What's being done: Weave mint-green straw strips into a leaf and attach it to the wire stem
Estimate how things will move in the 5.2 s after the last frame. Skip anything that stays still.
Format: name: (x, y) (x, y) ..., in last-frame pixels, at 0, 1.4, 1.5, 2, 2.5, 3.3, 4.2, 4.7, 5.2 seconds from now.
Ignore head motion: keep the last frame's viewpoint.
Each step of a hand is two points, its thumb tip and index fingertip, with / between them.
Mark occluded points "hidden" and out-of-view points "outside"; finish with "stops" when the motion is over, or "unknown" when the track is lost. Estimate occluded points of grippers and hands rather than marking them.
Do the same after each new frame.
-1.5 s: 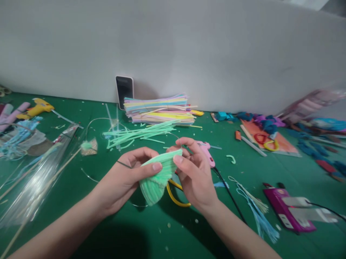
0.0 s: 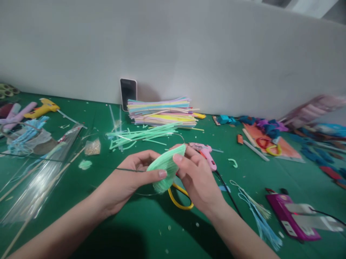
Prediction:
mint-green woven leaf on a wire stem: (167, 168) (166, 168) (166, 168) (174, 169) (170, 169) (172, 165) (168, 167) stops
left hand: (170, 173)/(165, 166) (163, 167)/(156, 158) (162, 168)/(157, 159) (162, 161)/(162, 157) (163, 161)/(160, 159) (166, 164)/(161, 166) (166, 174)/(160, 173) (166, 171)/(155, 172) (167, 171)/(156, 173)
right hand: (173, 155)/(174, 152) (163, 163)/(161, 163) (162, 163)/(161, 164) (165, 166)/(166, 164) (164, 164)/(165, 161) (170, 156)/(167, 153) (172, 153)/(164, 161) stops

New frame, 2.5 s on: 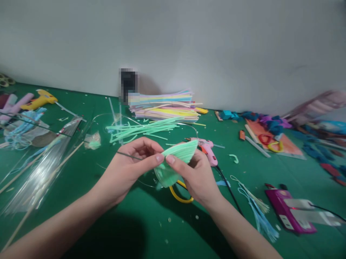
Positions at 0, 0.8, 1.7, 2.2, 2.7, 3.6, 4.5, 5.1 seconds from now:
mint-green woven leaf on a wire stem: (173, 163) (174, 159) (170, 161) (169, 160) (170, 161) (170, 161) (182, 147) (161, 138)
left hand: (166, 154)/(162, 152) (169, 158)/(163, 160) (168, 168)/(162, 167) (168, 165)/(157, 166) (169, 165)/(158, 167) (170, 165)/(161, 167) (161, 152)/(161, 137) (165, 157)/(165, 151)
right hand: (166, 158)/(167, 155) (173, 149)/(170, 147) (175, 147)/(166, 155) (173, 146)/(165, 155) (172, 147)/(167, 156) (168, 151)/(173, 159) (183, 157)/(180, 144) (186, 142)/(177, 132)

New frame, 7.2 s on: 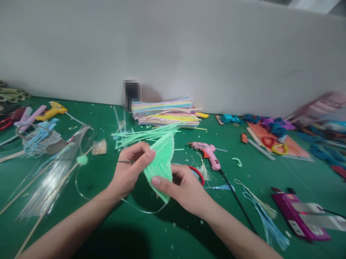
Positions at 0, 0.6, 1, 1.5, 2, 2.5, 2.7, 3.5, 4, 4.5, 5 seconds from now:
mint-green woven leaf on a wire stem: (161, 165) (159, 178) (158, 176) (160, 174) (161, 181) (158, 185) (166, 179) (165, 181) (161, 181) (172, 179) (171, 180)
left hand: (152, 153)/(150, 163) (159, 154)/(153, 161) (161, 157)/(155, 164) (160, 157)/(156, 159) (161, 159)/(156, 165) (158, 158)/(156, 166) (161, 165)/(158, 169) (164, 164)/(160, 168) (161, 161)/(158, 165) (167, 174)/(161, 170) (167, 172)/(160, 171)
right hand: (152, 184)/(156, 185) (165, 163)/(167, 171) (164, 163)/(165, 170) (166, 159)/(169, 168) (170, 157)/(169, 162) (171, 160)/(169, 162) (172, 158)/(169, 159) (165, 167)/(166, 166) (166, 167)/(165, 164) (171, 163)/(169, 163) (168, 168)/(167, 168)

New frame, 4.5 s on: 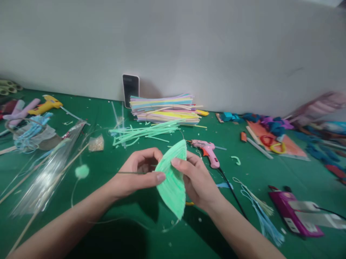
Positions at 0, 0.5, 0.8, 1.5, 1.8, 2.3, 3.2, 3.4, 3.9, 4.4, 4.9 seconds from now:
mint-green woven leaf on a wire stem: (172, 177) (171, 178) (167, 181) (168, 175) (169, 177) (169, 176) (168, 173) (170, 174) (172, 168) (176, 142) (151, 150)
left hand: (167, 172)/(161, 168) (167, 170)/(160, 168) (164, 166)/(160, 167) (167, 166)/(155, 166) (167, 164)/(158, 168) (166, 162)/(161, 167) (168, 169)/(168, 169) (168, 179)/(170, 177) (168, 180)/(170, 186) (125, 128)/(134, 138) (157, 148)/(157, 142)
right hand: (171, 160)/(170, 160) (168, 166)/(167, 166) (167, 166)/(169, 168) (167, 164)/(164, 157) (169, 158)/(166, 158) (172, 155)/(165, 157) (173, 148)/(171, 165) (174, 148)/(173, 167) (178, 144)/(177, 163) (184, 141)/(186, 137) (165, 156)/(167, 150)

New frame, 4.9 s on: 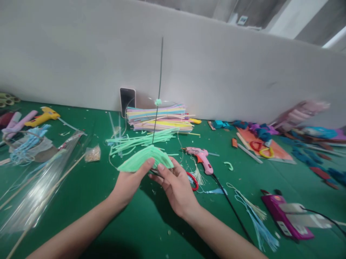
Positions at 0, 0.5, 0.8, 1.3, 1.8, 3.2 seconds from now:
mint-green woven leaf on a wire stem: (146, 160) (137, 153) (135, 153) (127, 147) (128, 150) (126, 176)
left hand: (153, 158)/(153, 151) (150, 153)/(148, 150) (151, 152)/(146, 150) (140, 144)/(138, 144) (144, 151)/(141, 149) (144, 173)/(136, 174)
right hand: (159, 165)/(162, 159) (166, 164)/(161, 153) (164, 171)/(161, 170) (165, 172)/(159, 168) (195, 158)/(196, 151) (200, 162)/(204, 161)

